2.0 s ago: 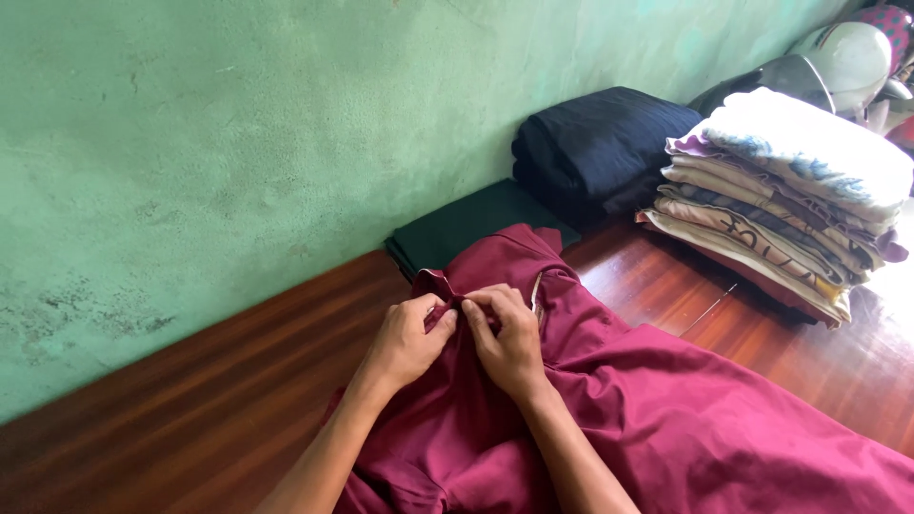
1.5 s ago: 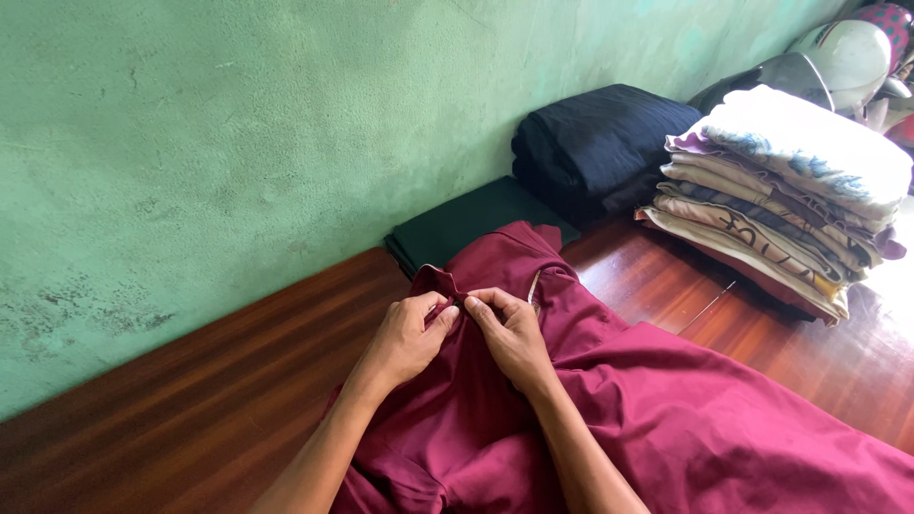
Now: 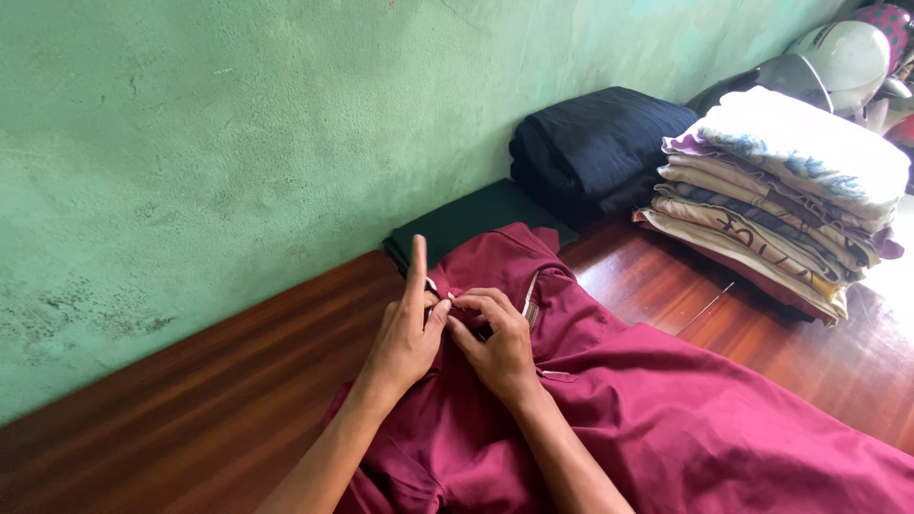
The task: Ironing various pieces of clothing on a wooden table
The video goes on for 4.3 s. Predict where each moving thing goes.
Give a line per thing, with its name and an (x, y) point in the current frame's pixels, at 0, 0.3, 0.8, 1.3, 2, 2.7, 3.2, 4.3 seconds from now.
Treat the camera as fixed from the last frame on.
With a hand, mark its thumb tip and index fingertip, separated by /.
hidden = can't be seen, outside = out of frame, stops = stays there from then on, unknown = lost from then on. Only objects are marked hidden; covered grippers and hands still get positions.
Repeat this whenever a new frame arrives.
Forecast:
maroon shirt with cream trim: (614, 414) (617, 414) (619, 418) (624, 415) (612, 412) (591, 461) (585, 484) (640, 422)
left hand: (445, 300)/(425, 248) (453, 298)/(455, 290) (453, 303)/(452, 292) (463, 307)/(459, 296) (447, 286)/(445, 277) (539, 329)/(533, 291) (513, 317)/(511, 271) (471, 187)/(448, 176)
right hand: (453, 320)/(457, 299) (457, 310)/(465, 298) (457, 317)/(457, 298) (475, 310)/(477, 300) (452, 314)/(457, 297) (824, 486)/(857, 443) outside outside

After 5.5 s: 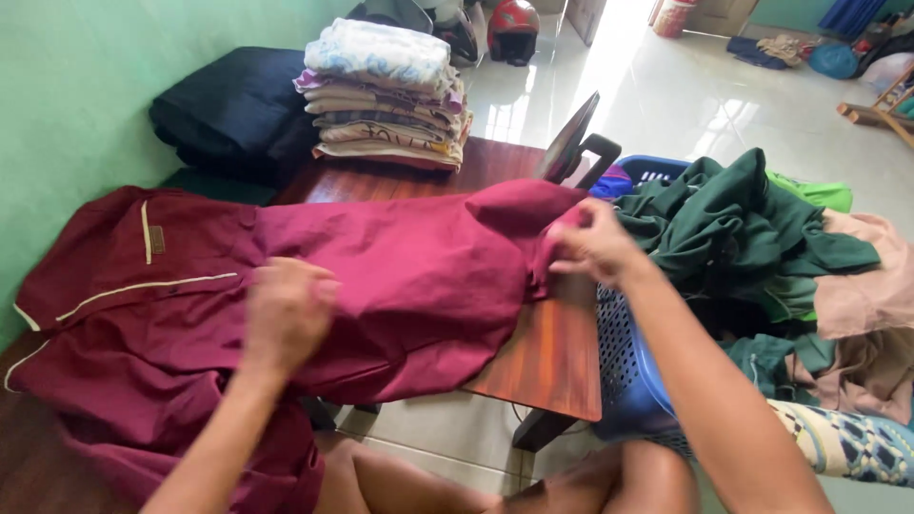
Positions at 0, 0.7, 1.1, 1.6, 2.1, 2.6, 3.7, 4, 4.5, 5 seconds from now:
maroon shirt with cream trim: (278, 293) (294, 290) (291, 287) (291, 284) (289, 264) (312, 276) (319, 294) (320, 289) (305, 304) (349, 288)
left hand: (328, 283)/(325, 280) (460, 314)/(455, 310) (406, 241)/(400, 254) (400, 192)/(393, 202) (414, 183)/(406, 198) (380, 290)/(365, 264) (142, 323)/(131, 325) (195, 374)/(194, 363) (20, 296)/(21, 296) (109, 359)/(109, 344)
right hand: (554, 231)/(565, 215) (560, 244)/(574, 211) (539, 247)/(541, 258) (633, 204)/(631, 203) (519, 231)/(507, 232) (622, 237)/(635, 219) (566, 230)/(567, 231) (542, 273)/(541, 266) (549, 260)/(533, 235) (591, 326)/(568, 325)

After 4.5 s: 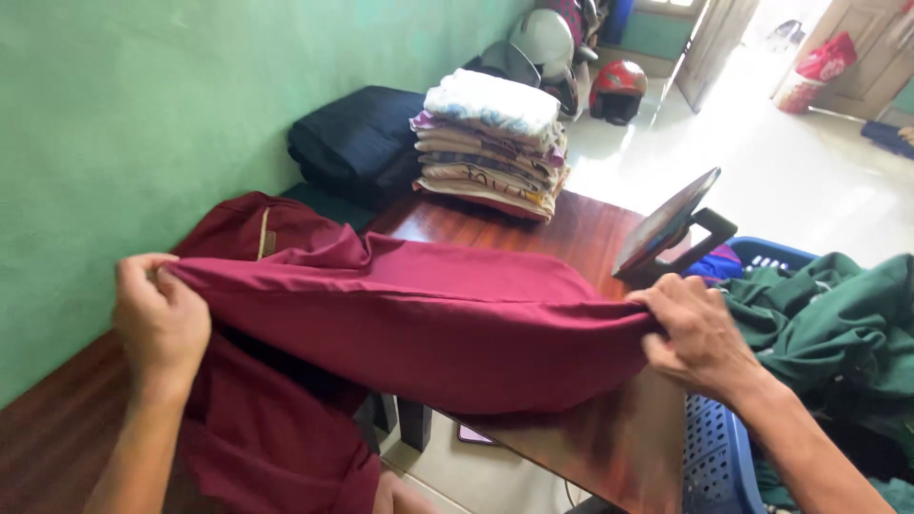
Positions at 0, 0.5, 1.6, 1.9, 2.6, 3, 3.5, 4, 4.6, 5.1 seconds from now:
maroon shirt with cream trim: (393, 326) (431, 315) (411, 307) (415, 311) (410, 300) (424, 297) (449, 298) (413, 309) (424, 301) (438, 288)
left hand: (167, 271)/(168, 271) (215, 337)/(217, 323) (166, 349)/(197, 314) (411, 335)/(400, 298) (518, 245)/(515, 233) (541, 286)/(538, 268) (488, 195)/(497, 192) (523, 217)/(523, 217) (507, 158)/(509, 153) (581, 175)/(583, 162)
right hand: (648, 330)/(634, 300) (683, 411)/(654, 404) (684, 371)/(659, 352) (592, 353)/(576, 312) (613, 273)/(617, 269) (568, 314)/(556, 291) (562, 309)/(557, 305) (561, 334)/(556, 334) (596, 301)/(608, 309) (634, 300)/(650, 299)

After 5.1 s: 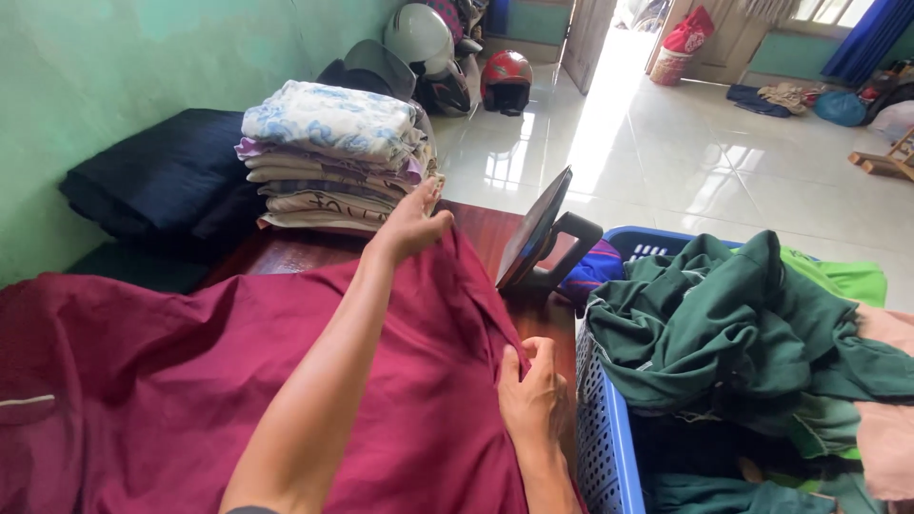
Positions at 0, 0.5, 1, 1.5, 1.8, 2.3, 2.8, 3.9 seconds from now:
maroon shirt with cream trim: (271, 393) (286, 417) (238, 434) (218, 415) (211, 427) (177, 447) (196, 508) (218, 498)
left hand: (438, 211)/(440, 195) (240, 342)/(217, 314) (101, 337)/(114, 291) (22, 358)/(10, 355) (41, 358)/(27, 354) outside outside (163, 433)/(169, 430)
right hand: (514, 352)/(534, 346) (552, 378)/(552, 369) (443, 269)/(454, 253) (466, 242)/(471, 246) (395, 295)/(391, 271) (412, 323)/(445, 287) (385, 378)/(400, 331) (488, 329)/(472, 316)

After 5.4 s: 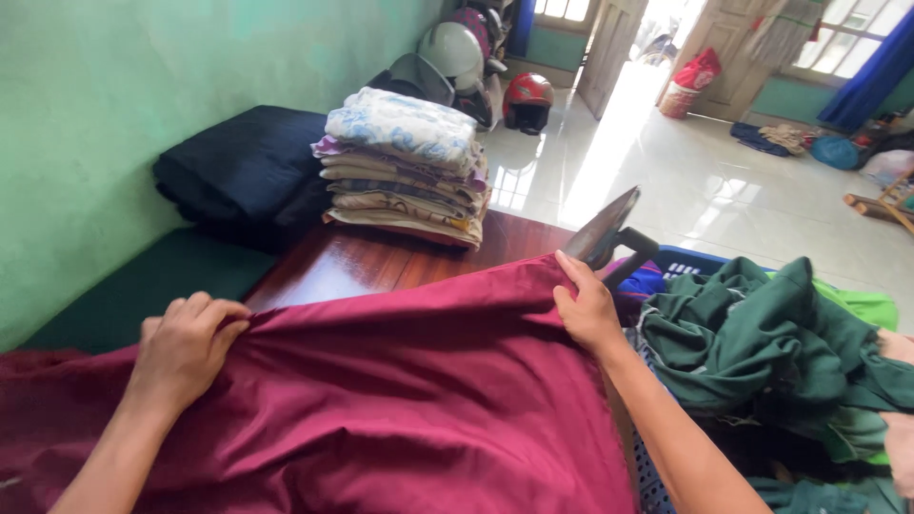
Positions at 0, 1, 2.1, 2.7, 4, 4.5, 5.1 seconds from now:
maroon shirt with cream trim: (343, 407) (329, 404) (333, 367) (323, 404) (305, 423) (308, 417) (365, 372)
left hand: (246, 324)/(241, 314) (298, 347)/(282, 305) (503, 244)/(499, 245) (401, 289)/(408, 271) (199, 401)/(149, 369) (185, 427)/(145, 376) (354, 327)/(335, 297)
right hand: (562, 286)/(561, 252) (434, 318)/(441, 289) (493, 326)/(512, 296) (489, 332)/(509, 298) (503, 336)/(508, 304) (499, 348)/(511, 309) (639, 280)/(641, 273)

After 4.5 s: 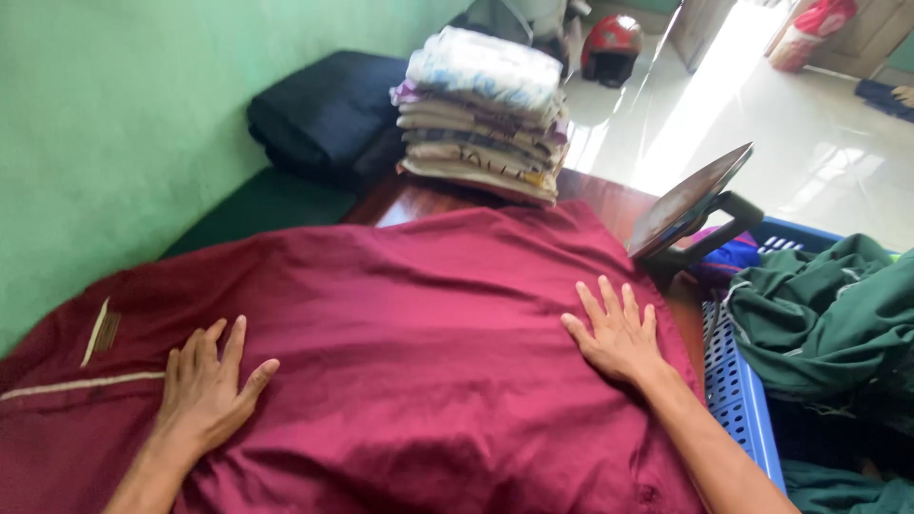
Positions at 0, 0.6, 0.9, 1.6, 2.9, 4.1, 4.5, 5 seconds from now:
maroon shirt with cream trim: (371, 364) (425, 328) stops
clothes iron: (693, 217) (693, 217) (717, 227) (671, 279) (605, 264) (628, 258) (527, 259) (570, 255)
left hand: (274, 358)/(242, 310) (426, 285)/(409, 254) (582, 261)/(580, 244) (533, 233)/(528, 223) (507, 233)/(480, 203) (433, 245)/(431, 224) (452, 253)/(440, 239) (468, 273)/(438, 234)
right hand: (566, 321)/(582, 283) (731, 265)/(734, 258) (728, 229)/(726, 227) (646, 244)/(654, 269) (590, 225)/(618, 226) (618, 222)/(646, 224) (507, 228)/(532, 220) (550, 225)/(577, 221)

